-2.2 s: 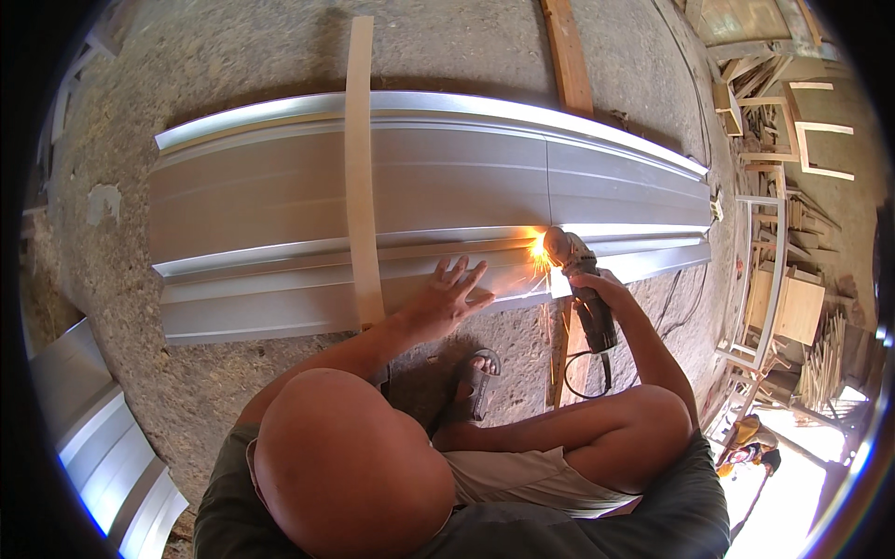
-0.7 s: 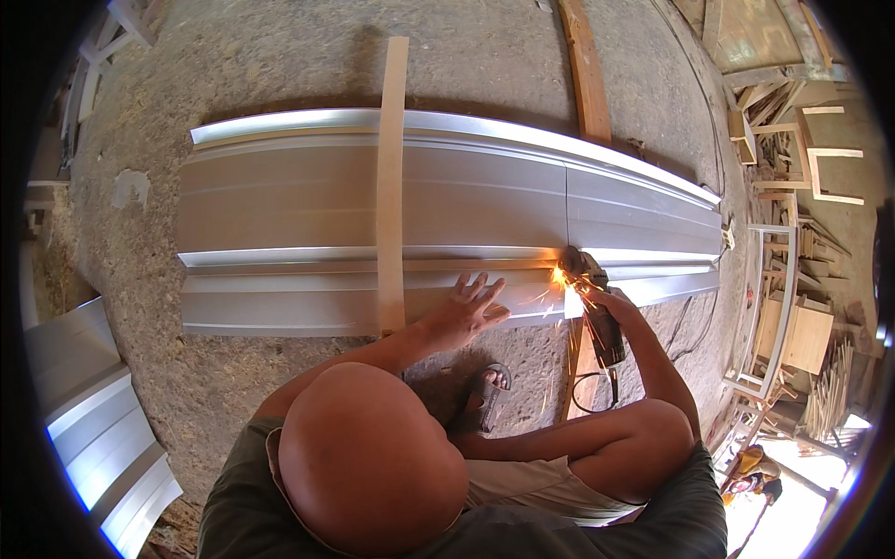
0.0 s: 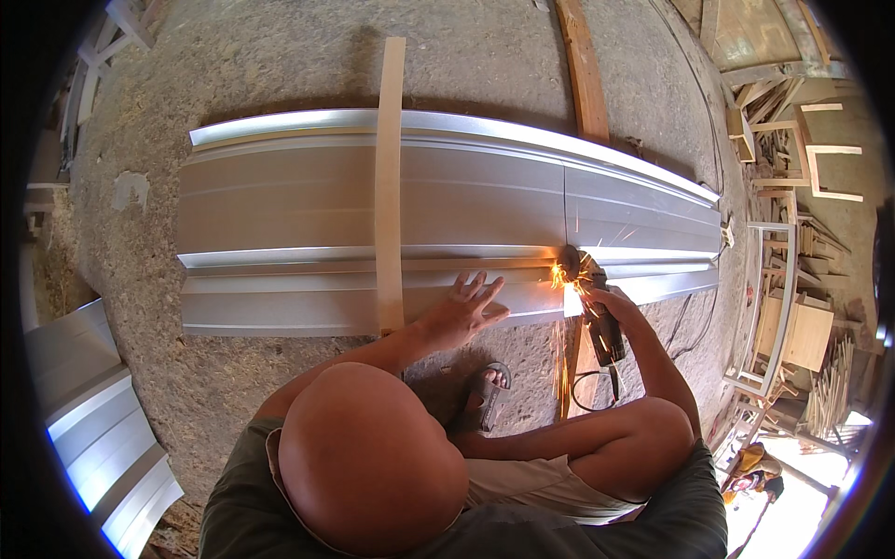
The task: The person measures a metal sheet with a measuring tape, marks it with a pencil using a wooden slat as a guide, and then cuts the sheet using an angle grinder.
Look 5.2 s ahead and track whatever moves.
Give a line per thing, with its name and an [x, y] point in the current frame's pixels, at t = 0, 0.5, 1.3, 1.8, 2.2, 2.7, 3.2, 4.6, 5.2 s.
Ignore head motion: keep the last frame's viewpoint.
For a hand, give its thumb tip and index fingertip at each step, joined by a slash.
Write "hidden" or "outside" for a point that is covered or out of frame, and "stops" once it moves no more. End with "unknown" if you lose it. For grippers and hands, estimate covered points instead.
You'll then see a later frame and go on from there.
black angle grinder: [596, 302] [595, 299] [602, 302] [638, 274] [647, 242] [607, 237] [597, 225] stops
ribbed silver metal sheet: [447, 225] [447, 225] [447, 225] [447, 225] [447, 225] [445, 245] [443, 245] [446, 253] [443, 252]
left hand: [480, 326]/[510, 312] [481, 324]/[510, 311] [480, 325]/[506, 311] [471, 341]/[499, 329] [469, 286]/[505, 225] [488, 165]/[466, 142] [477, 167]/[465, 156] [485, 170]/[475, 161] [485, 169]/[476, 161]
right hand: [591, 292]/[586, 297] [588, 295]/[584, 300] [597, 298]/[594, 299] [633, 266]/[626, 266] [636, 227]/[632, 232] [599, 219]/[594, 225] [586, 213]/[584, 219] stops

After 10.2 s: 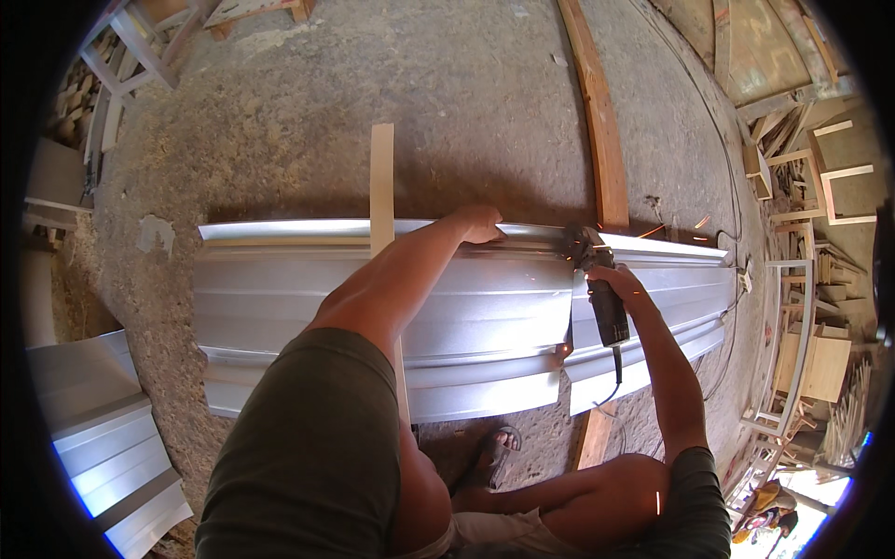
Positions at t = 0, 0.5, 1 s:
black angle grinder: [601, 281] [611, 273] [658, 318]
left hand: [504, 239]/[492, 230] [498, 238]/[487, 228] [497, 210]/[482, 181]
right hand: [590, 273]/[593, 279] [607, 261]/[604, 268] [665, 304]/[649, 309]

